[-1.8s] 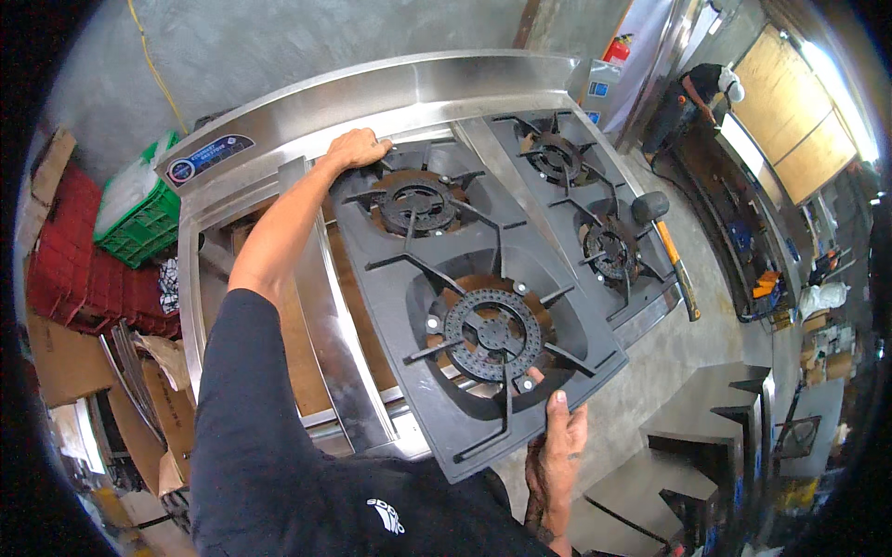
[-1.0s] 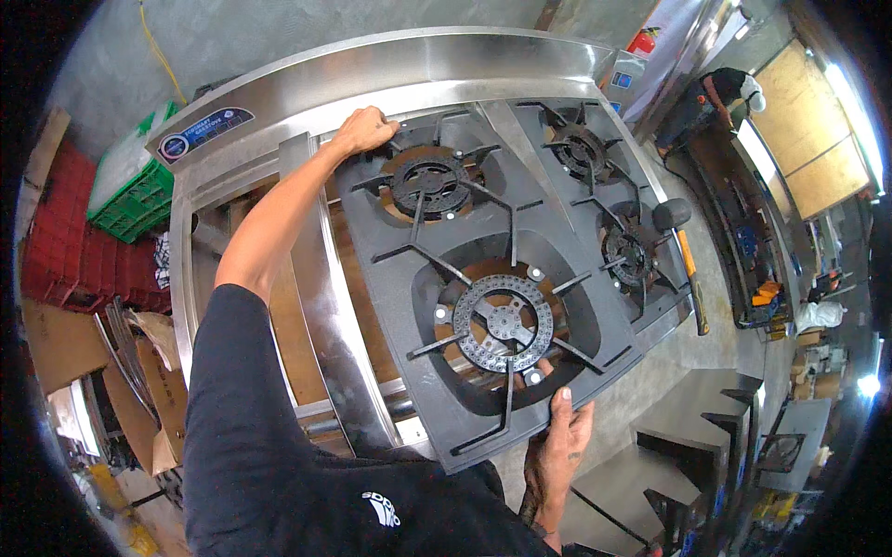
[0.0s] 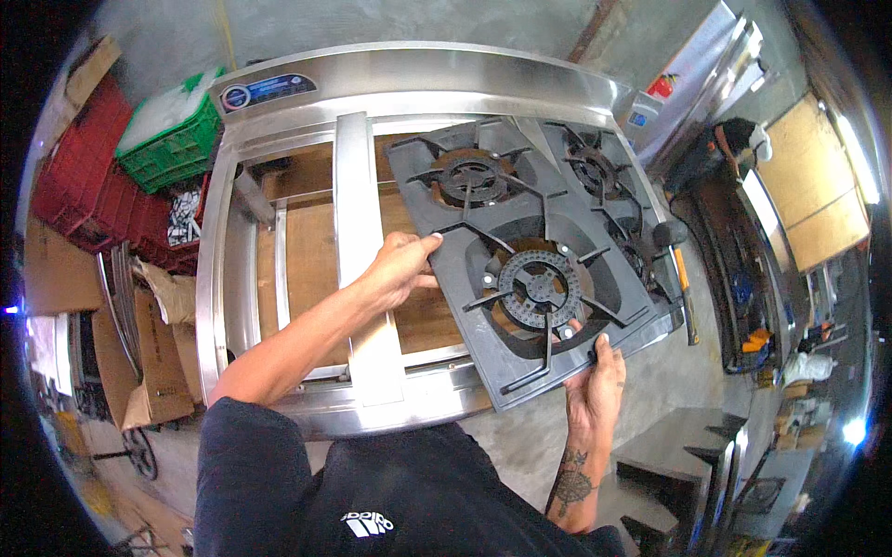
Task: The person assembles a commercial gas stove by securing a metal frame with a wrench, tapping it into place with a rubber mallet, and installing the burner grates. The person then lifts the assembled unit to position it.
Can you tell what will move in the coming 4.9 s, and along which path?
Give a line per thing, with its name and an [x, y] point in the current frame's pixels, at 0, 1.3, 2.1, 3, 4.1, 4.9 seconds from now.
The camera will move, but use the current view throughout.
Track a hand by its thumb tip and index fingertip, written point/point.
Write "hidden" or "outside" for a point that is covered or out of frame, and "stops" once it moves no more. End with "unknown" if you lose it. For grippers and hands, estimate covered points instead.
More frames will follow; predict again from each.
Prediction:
black cast-iron double burner grate: [509, 240] [478, 235] [482, 239] hidden hidden hidden
left hand: [435, 240]/[435, 252] [408, 216]/[407, 223] [419, 227]/[409, 213] [411, 372]/[400, 339] [439, 352]/[414, 319] [424, 354]/[379, 324]
right hand: [606, 333]/[593, 324] [597, 358]/[594, 355] [557, 336]/[565, 325] [569, 327]/[569, 316] [571, 283]/[575, 259] [561, 300]/[560, 270]

